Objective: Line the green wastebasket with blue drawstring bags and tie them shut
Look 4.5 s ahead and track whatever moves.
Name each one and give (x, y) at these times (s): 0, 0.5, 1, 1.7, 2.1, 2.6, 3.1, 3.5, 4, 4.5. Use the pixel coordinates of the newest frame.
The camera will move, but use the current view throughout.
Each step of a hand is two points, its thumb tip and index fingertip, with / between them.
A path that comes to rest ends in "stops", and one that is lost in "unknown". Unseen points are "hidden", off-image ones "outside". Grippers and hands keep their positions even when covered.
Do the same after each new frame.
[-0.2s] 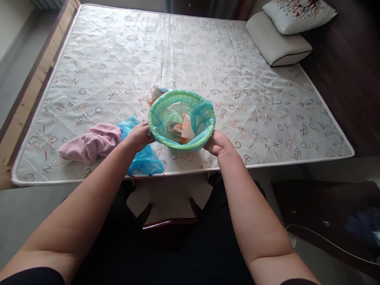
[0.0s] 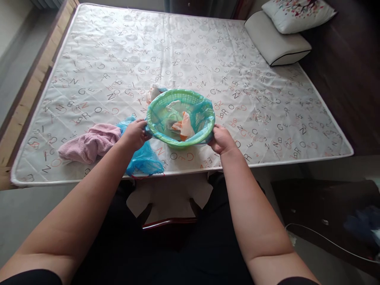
green plastic wastebasket: (180, 120) (180, 120) (180, 120) (180, 120) (180, 120) (180, 120) (180, 120) (180, 120) (180, 120) (186, 132)
blue bag with red drawstring: (183, 120) (183, 115) (186, 110) (188, 112) (186, 117) (185, 115) (183, 114) (183, 118) (183, 118) (191, 132)
left hand: (151, 123)/(149, 120) (141, 110)/(138, 109) (135, 103)/(141, 99) (158, 112)/(154, 108) (159, 117)/(156, 110) (183, 129)/(187, 144) (174, 136)/(179, 132) (164, 134)/(167, 131) (152, 130)/(159, 131) (152, 135)/(150, 138)
right hand: (205, 129)/(205, 124) (219, 114)/(222, 115) (221, 114)/(226, 106) (223, 114)/(223, 104) (206, 122)/(204, 113) (182, 127)/(184, 130) (184, 134)/(182, 132) (216, 116)/(215, 120) (217, 117)/(220, 116) unknown

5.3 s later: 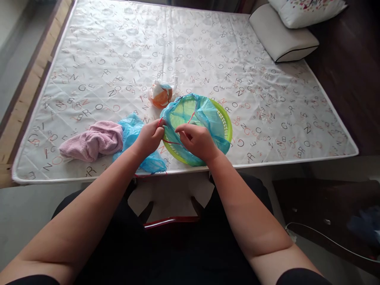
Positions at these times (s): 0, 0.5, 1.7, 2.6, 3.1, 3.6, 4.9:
blue bag with red drawstring: (194, 127) (187, 122) stops
left hand: (163, 131)/(162, 134) (157, 125)/(162, 123) (160, 127)/(162, 126) (161, 128)/(164, 126) (161, 128)/(164, 126) (162, 127)/(163, 126) (164, 126)/(164, 125)
right hand: (182, 131)/(176, 133) (209, 106)/(208, 113) (201, 113)/(203, 111) (204, 114)/(206, 119) (205, 116)/(209, 122) (205, 121)/(208, 121) (201, 118)/(205, 125)

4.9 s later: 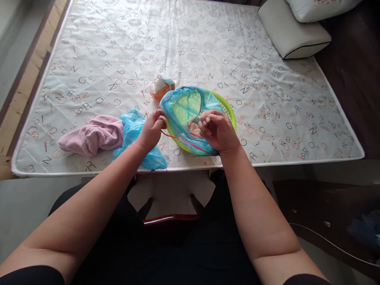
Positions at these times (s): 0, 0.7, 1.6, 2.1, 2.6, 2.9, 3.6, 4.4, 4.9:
right hand: (205, 113)/(209, 122) (206, 115)/(209, 121) (207, 110)/(211, 119) (205, 112)/(209, 119) (202, 112)/(206, 117) (204, 112)/(209, 118) (207, 112)/(211, 119) (219, 117)/(211, 127) (210, 117)/(207, 125)

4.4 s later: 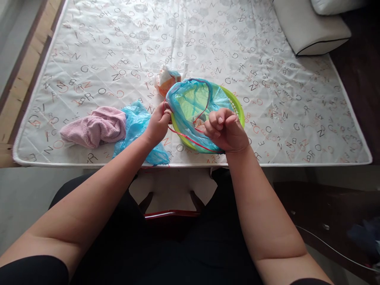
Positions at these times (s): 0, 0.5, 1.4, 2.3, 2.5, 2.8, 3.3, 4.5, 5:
blue bag with red drawstring: (197, 113) (196, 113) (195, 114) (208, 102) (216, 103) (211, 121) (204, 127) (211, 132) (213, 125)
left hand: (174, 113)/(172, 112) (173, 113)/(172, 113) (143, 81)/(143, 91) (138, 57)/(144, 54) (164, 59)/(171, 83) (210, 105)/(188, 133) (191, 117)/(188, 119) (213, 121)/(207, 122) (191, 117)/(203, 117)
right hand: (232, 112)/(219, 123) (221, 112)/(216, 121) (211, 109)/(217, 120) (311, 56)/(304, 52) unknown

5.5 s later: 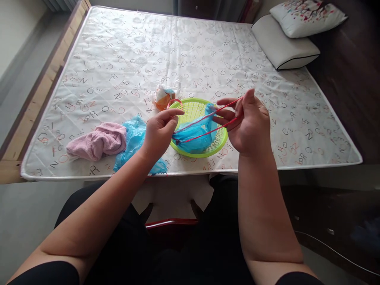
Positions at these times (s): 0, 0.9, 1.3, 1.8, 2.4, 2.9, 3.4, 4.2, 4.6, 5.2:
blue bag with red drawstring: (196, 134) (198, 145) (199, 147) (201, 141) (201, 134) (190, 142) (195, 143) (201, 148) (197, 139) (194, 143)
left hand: (177, 119)/(184, 115) (202, 133)/(199, 135) (206, 131)/(198, 138) (196, 136)/(194, 137) (167, 102)/(175, 103) (189, 116)/(192, 125) (201, 136)/(200, 142) (205, 140)/(200, 148) (191, 120)/(190, 123) (189, 119)/(184, 123)
right hand: (252, 81)/(236, 115) (204, 107)/(194, 130) (231, 93)/(205, 128) (271, 76)/(228, 107) (261, 76)/(237, 73) (193, 108)/(193, 124) (218, 93)/(210, 104) (195, 121)/(187, 118) (194, 123)/(198, 124) (183, 134)/(190, 136)

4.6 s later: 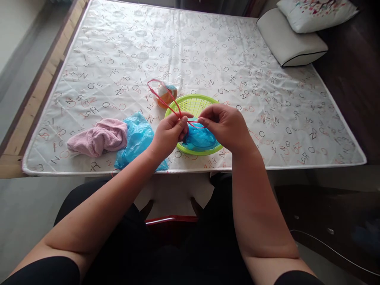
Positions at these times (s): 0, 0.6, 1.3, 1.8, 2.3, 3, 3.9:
blue bag with red drawstring: (199, 136) (196, 141) (198, 143) (198, 140) (196, 148) (196, 130) (193, 135)
left hand: (194, 116)/(192, 119) (192, 115)/(186, 120) (195, 123)/(188, 123) (187, 124)/(184, 123) (190, 124)/(185, 125) (168, 101)/(167, 115) (172, 111)/(169, 106)
right hand: (196, 119)/(201, 121) (185, 131)/(193, 133) (189, 129)/(191, 124) (189, 123)/(192, 125) (178, 129)/(180, 130) (223, 101)/(227, 113) (193, 141)/(190, 118)

